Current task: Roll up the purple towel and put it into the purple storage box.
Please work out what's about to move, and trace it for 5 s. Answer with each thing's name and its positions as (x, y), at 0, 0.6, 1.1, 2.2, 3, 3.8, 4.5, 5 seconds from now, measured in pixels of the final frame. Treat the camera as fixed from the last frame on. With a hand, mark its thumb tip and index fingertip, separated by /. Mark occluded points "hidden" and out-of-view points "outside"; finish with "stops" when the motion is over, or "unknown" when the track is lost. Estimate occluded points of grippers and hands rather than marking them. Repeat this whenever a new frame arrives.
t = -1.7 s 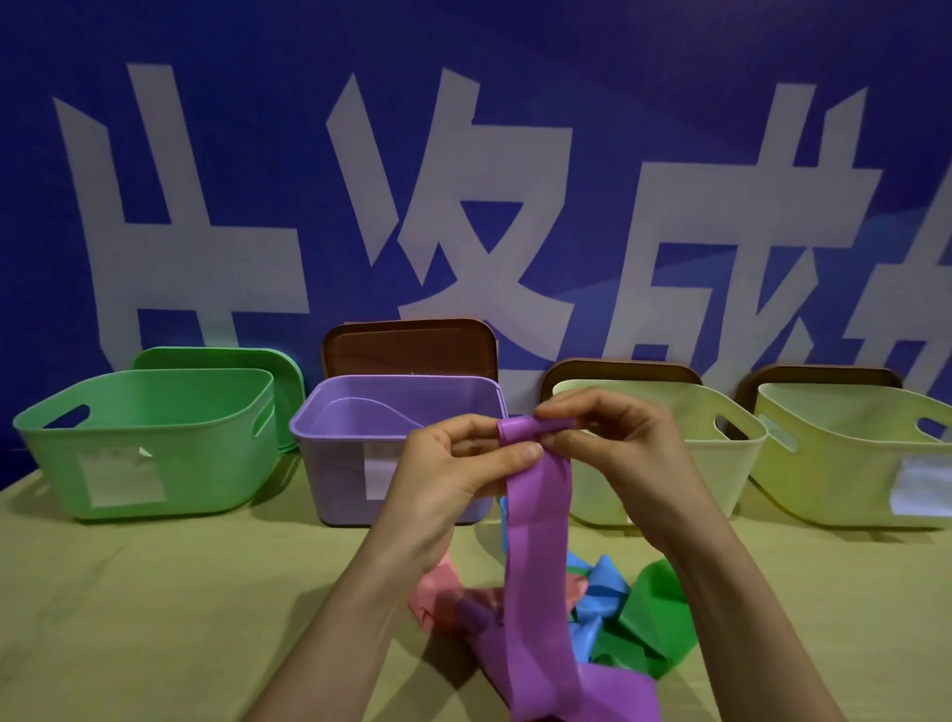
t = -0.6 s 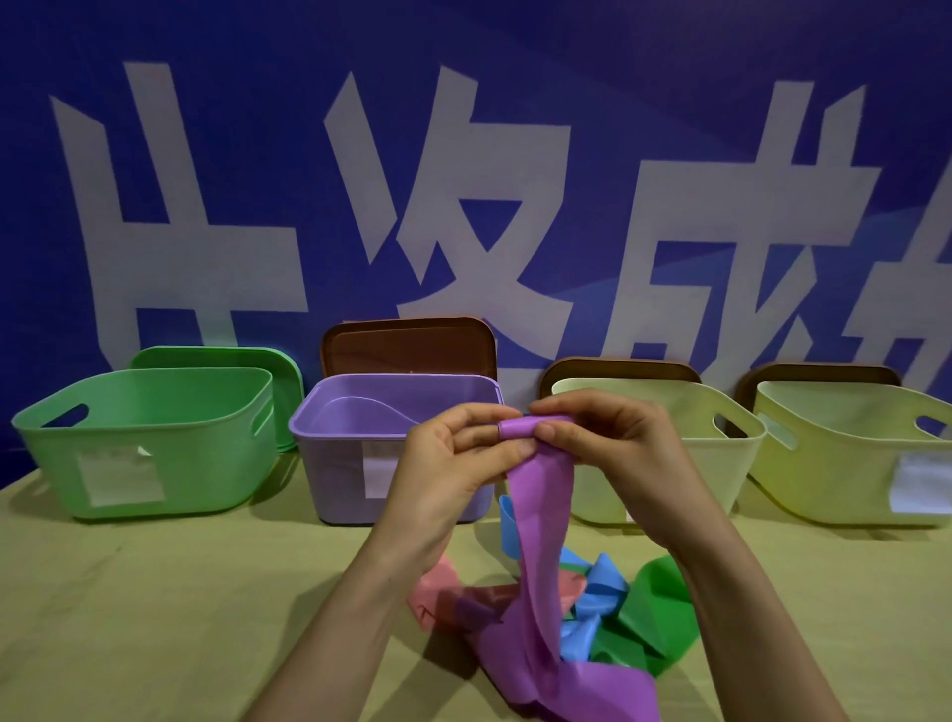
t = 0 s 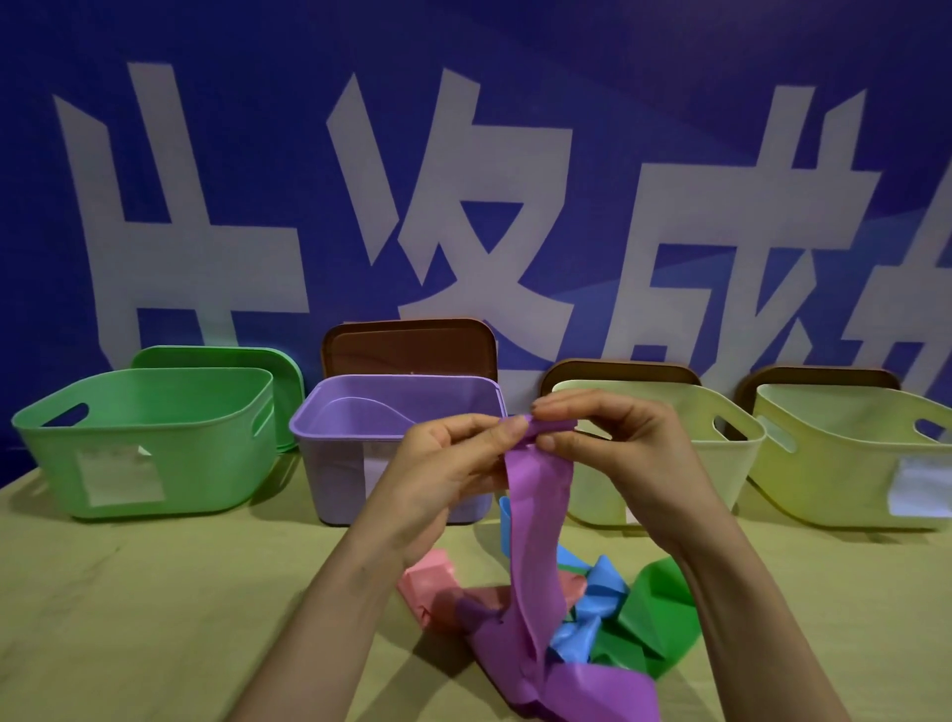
purple towel strip: (538, 514) (544, 500) (540, 500) (544, 488) (538, 486) (539, 472) (531, 463) (528, 446)
left hand: (523, 426)/(540, 426) (540, 445)/(539, 418) (540, 453)/(537, 428) (530, 443)/(536, 409) (523, 426)/(536, 423) (539, 455)/(538, 430) (525, 446)/(525, 425) (527, 460)/(520, 412)
right hand: (538, 452)/(538, 419) (558, 407)/(533, 401) (548, 442)/(537, 403) (550, 426)/(534, 414) (546, 454)/(540, 420) (554, 429)/(535, 402) (537, 453)/(530, 396) (540, 429)/(528, 419)

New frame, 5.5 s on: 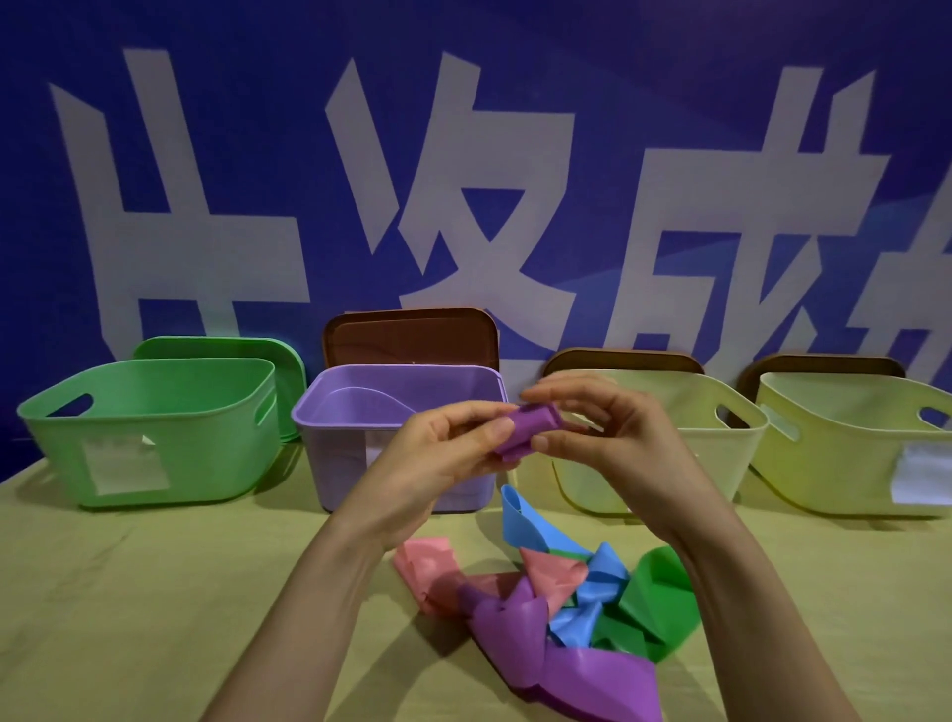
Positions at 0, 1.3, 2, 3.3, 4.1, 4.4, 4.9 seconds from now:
purple towel strip: (528, 429) (446, 321) (400, 446) (395, 435) (395, 435) hidden hidden
purple towel strip: (553, 658) (553, 658) hidden hidden (568, 659) (520, 598) (480, 527)
pink towel strip: (485, 581) (485, 581) (485, 581) (485, 581) (543, 589) (549, 532) (592, 530)
blue towel strip: (593, 585) (593, 585) (593, 585) (593, 585) (593, 585) (554, 559) (549, 541)
green towel strip: (652, 606) (652, 606) (652, 606) (652, 606) (652, 606) (652, 606) (554, 608)
left hand: (510, 424)/(527, 411) (438, 355)/(428, 329) (361, 421)/(377, 426) (375, 381)/(386, 383) (557, 631)/(509, 580) (493, 554)/(500, 542) (469, 437)/(474, 437)
right hand: (529, 447)/(523, 392) (454, 339)/(457, 325) (397, 437)/(409, 446) (414, 382)/(423, 381) (542, 594)/(533, 570) (540, 514)/(537, 517) (537, 421)/(542, 449)

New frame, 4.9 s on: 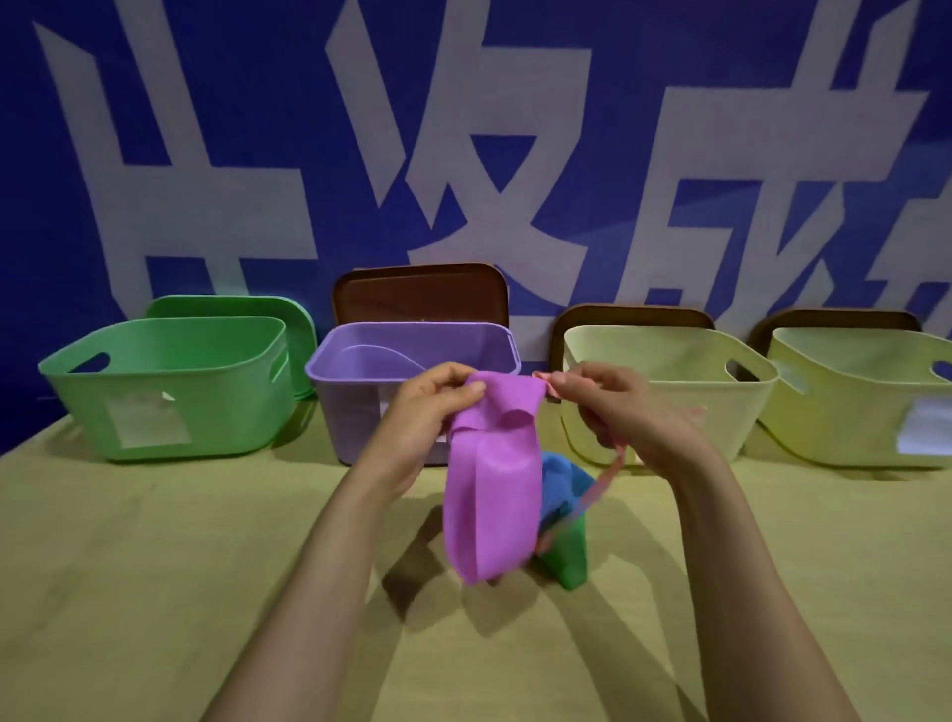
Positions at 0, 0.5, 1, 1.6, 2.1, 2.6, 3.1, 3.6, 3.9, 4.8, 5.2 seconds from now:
purple towel strip: (494, 473) (485, 449) (520, 437) (503, 407) (518, 433) (505, 408) (504, 416) (502, 419) (498, 424) (497, 437) (524, 414)
pink towel strip: (602, 476) (570, 461) (579, 473) (578, 479) (589, 488) (581, 473) (577, 476) (588, 465) (577, 466) (582, 484) (597, 468)
blue towel strip: (561, 487) (506, 546) stops
left hand: (482, 388)/(488, 388) (488, 371)/(500, 374) (527, 462)/(533, 402) (490, 406)/(492, 376) (537, 481)/(538, 407) (514, 435)/(489, 392) (515, 422)/(498, 392) (455, 400)/(474, 380) (482, 402)/(472, 419) (488, 387)/(475, 387) (472, 355)/(483, 373)
right hand: (550, 373)/(554, 400) (526, 399)/(514, 382) (541, 373)/(559, 362) (517, 399)/(539, 383) (543, 414)/(544, 430) (529, 396)/(530, 401) (520, 410)/(520, 405) (535, 390)/(538, 403) (517, 394)/(534, 393) (513, 423)/(518, 407) (548, 370)/(551, 390)

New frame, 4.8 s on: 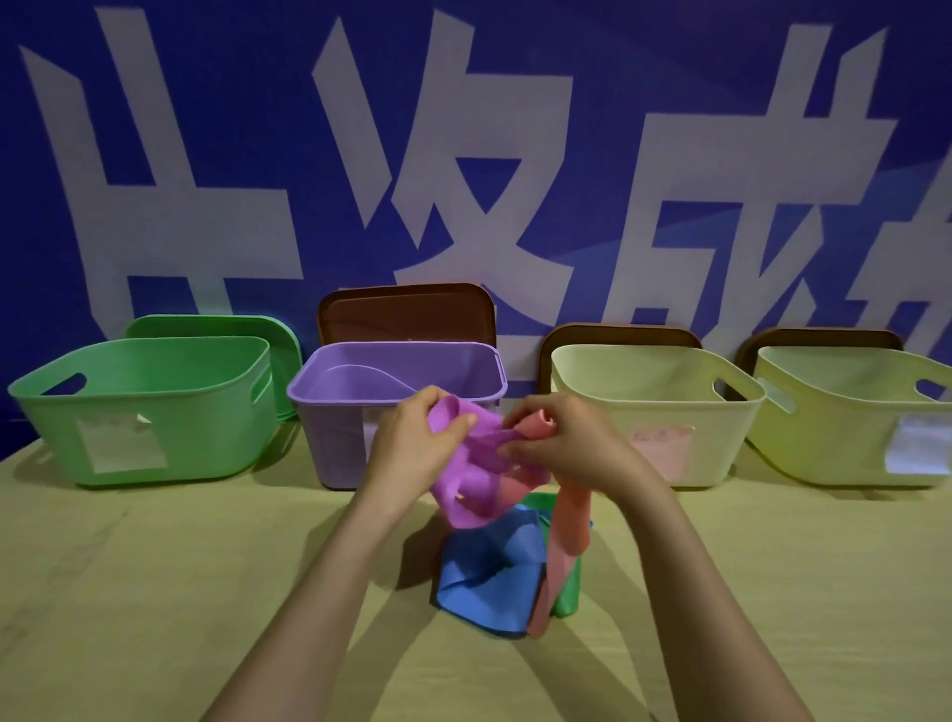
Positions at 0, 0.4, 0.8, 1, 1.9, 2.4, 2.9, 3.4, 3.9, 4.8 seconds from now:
purple towel strip: (479, 462) (506, 438) (476, 448) (481, 433) (513, 478) (500, 434) (506, 445) (540, 386) (553, 555) (523, 522)
pink towel strip: (568, 509) (582, 493) (591, 551) (570, 567) stops
left hand: (472, 408)/(459, 408) (456, 376)/(466, 394) (458, 359)/(479, 378) (450, 355)/(482, 365) (489, 386)/(497, 380) (492, 304)/(476, 271) (531, 350)/(531, 325) (536, 498)/(541, 469) (540, 449)/(555, 435) (519, 371)/(527, 352)
right hand: (498, 446)/(503, 429) (532, 392)/(535, 412) (557, 458)/(553, 458) (524, 412)/(502, 421) (487, 447)/(494, 396) (521, 306)/(512, 305) (528, 244)/(516, 248) (591, 200)/(578, 199) (571, 293)/(562, 292) (540, 353)/(529, 344)

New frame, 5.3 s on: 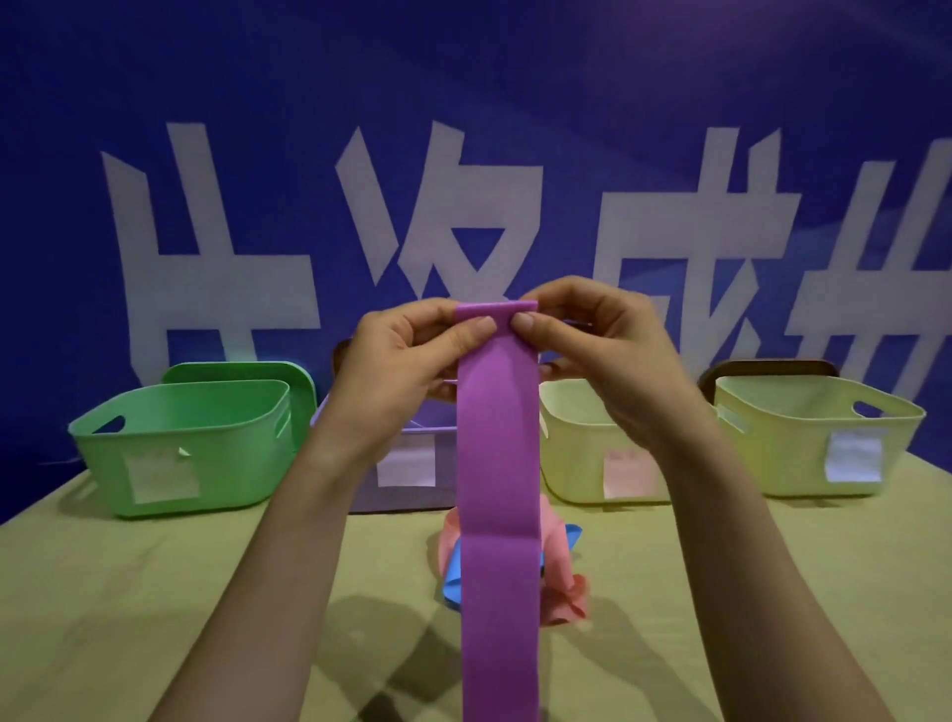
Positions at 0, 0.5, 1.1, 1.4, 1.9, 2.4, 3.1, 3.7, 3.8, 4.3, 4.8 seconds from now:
purple towel strip: (498, 506) (490, 533) (492, 491) (495, 483) (496, 476) (499, 485) (499, 483) stops
left hand: (490, 320)/(500, 308) (484, 414)/(492, 415) (485, 382)/(498, 389) (493, 385)/(504, 386) (489, 387)/(505, 395) (494, 406)/(502, 394) (496, 405)/(498, 391) (492, 386)/(508, 386) (490, 389)/(503, 384) (509, 413)/(513, 401) (506, 408)/(508, 394)
right hand: (519, 317)/(511, 306) (501, 412)/(484, 405) (502, 391)/(488, 381) (514, 380)/(497, 377) (509, 383)/(495, 385) (506, 402)/(499, 388) (502, 396)/(495, 396) (505, 403)/(503, 380) (502, 407)/(501, 380) (517, 378)/(505, 377) (509, 399)/(506, 378)

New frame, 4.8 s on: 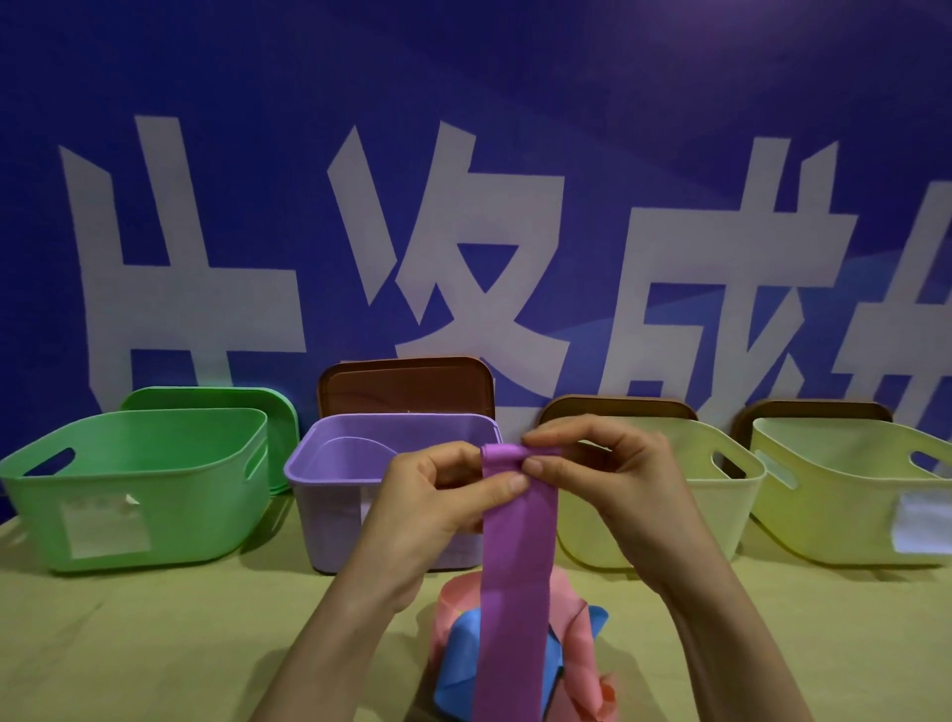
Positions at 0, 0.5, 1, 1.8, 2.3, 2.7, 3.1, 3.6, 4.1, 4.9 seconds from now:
purple towel strip: (516, 578) (522, 579) (541, 584) (532, 576) (526, 561) (526, 549) (523, 554) (529, 540) (515, 547) (523, 545)
left hand: (524, 482)/(526, 458) (507, 451)/(532, 449) (519, 477)/(535, 461) (530, 470)/(540, 464) (523, 476)/(537, 451) (524, 484)/(520, 446) (514, 464)/(526, 456) (534, 497)/(528, 467) (514, 496)/(528, 461) (515, 482)/(526, 455)
right hand: (530, 470)/(525, 441) (526, 468)/(520, 431) (546, 500)/(532, 457) (541, 489)/(537, 457) (536, 475)/(516, 458) (540, 475)/(528, 446) (536, 493)/(529, 455) (539, 457)/(520, 446) (528, 488)/(518, 451) (528, 476)/(520, 465)

